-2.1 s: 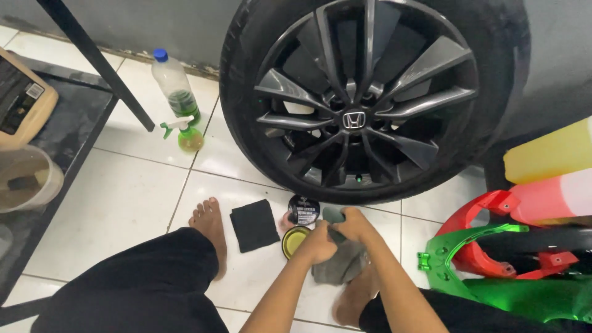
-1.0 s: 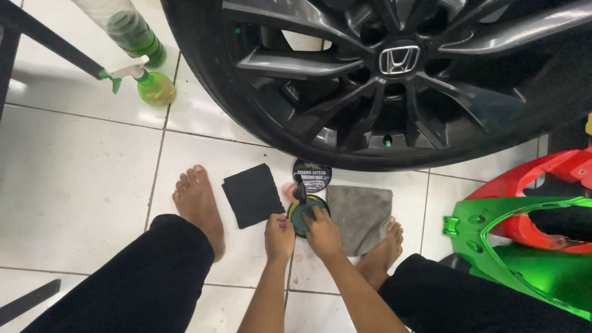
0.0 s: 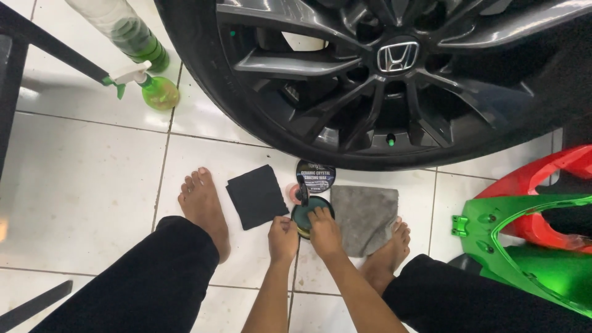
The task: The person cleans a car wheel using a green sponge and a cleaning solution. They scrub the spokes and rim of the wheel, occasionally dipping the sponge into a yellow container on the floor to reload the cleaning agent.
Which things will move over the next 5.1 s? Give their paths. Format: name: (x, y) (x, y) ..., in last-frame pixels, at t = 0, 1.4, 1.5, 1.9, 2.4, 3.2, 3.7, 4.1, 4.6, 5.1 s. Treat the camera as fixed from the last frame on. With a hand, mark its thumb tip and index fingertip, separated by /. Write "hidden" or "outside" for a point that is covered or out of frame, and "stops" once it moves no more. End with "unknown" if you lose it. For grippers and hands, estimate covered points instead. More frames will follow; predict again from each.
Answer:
round green sponge pad: (313, 216) (388, 189) (411, 158) outside outside (576, 24) (533, 44) (540, 33) (574, 25) (544, 37)
left hand: (291, 223)/(288, 221) (384, 207)/(376, 208) (406, 193)/(399, 182) (457, 152)/(488, 53) (343, 122)/(353, 44) (332, 82)/(343, 6) (332, 87)/(344, 10) (334, 86)/(348, 8) (332, 83)/(341, 10) (328, 82)/(340, 13)
right hand: (315, 225)/(310, 215) (392, 183)/(384, 180) (422, 165)/(415, 159) (583, 44)/outside (577, 57)/(588, 32) (546, 72)/(556, 1) (508, 94)/(508, 26) (535, 77)/(518, 20) (554, 75)/(549, 17) (521, 84)/(566, 21)

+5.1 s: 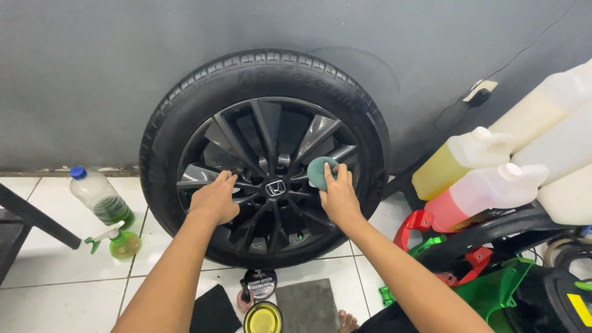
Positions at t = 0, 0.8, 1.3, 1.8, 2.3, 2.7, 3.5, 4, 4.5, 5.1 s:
round green sponge pad: (323, 173) (353, 167) (329, 177) (346, 173) (332, 167) (325, 171) (312, 176) (319, 141) (297, 166) (316, 146)
right hand: (324, 191)/(327, 166) (345, 168)/(345, 172) (326, 169)/(332, 172) (346, 167)/(353, 171) (319, 175)/(335, 168) (315, 188)/(330, 168) (316, 193)/(308, 176) (322, 162)/(311, 140) (302, 180)/(291, 169) (325, 159)/(311, 144)

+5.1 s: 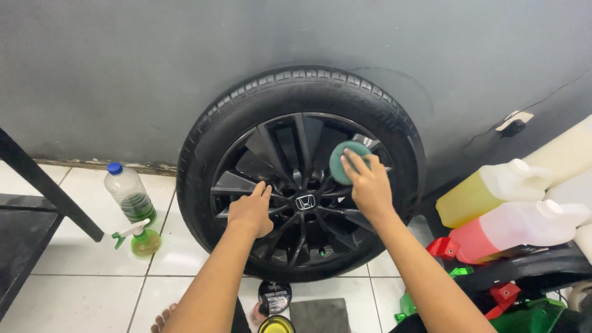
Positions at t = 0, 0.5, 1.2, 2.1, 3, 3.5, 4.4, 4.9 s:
round green sponge pad: (350, 163) (344, 171) (327, 192) (349, 157) (348, 166) (332, 176) (319, 162) (306, 140)
right hand: (357, 176)/(344, 161) (346, 190)/(339, 167) (332, 210)/(318, 193) (353, 179)/(344, 153) (349, 186)/(341, 162) (338, 193)/(323, 175) (327, 176)/(311, 169) (316, 156)/(299, 146)

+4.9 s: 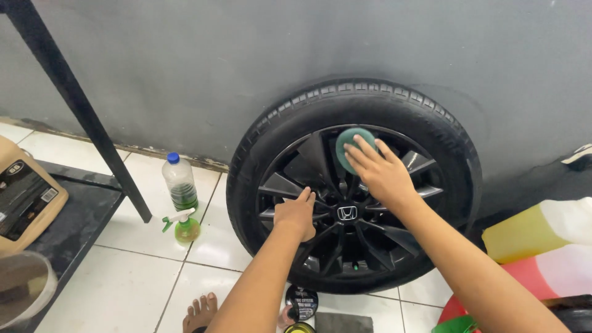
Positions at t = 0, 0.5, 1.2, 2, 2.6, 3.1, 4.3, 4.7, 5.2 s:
round green sponge pad: (356, 151) (350, 181) (352, 170) (357, 196) (339, 209) (322, 176) (322, 175) (328, 177) (324, 150)
left hand: (299, 227)/(311, 198) (300, 226)/(311, 196) (303, 222)/(310, 194) (303, 223)/(312, 194) (306, 226)/(313, 194) (304, 226)/(312, 194) (301, 229)/(312, 197) (300, 231)/(313, 198) (262, 190)/(255, 166)
right hand: (364, 167)/(348, 155) (355, 195)/(350, 191) (352, 181)/(343, 173) (356, 207)/(347, 199) (355, 208)/(339, 207) (327, 195)/(318, 194) (339, 196)/(318, 189) (339, 200)/(317, 183) (327, 167)/(313, 145)

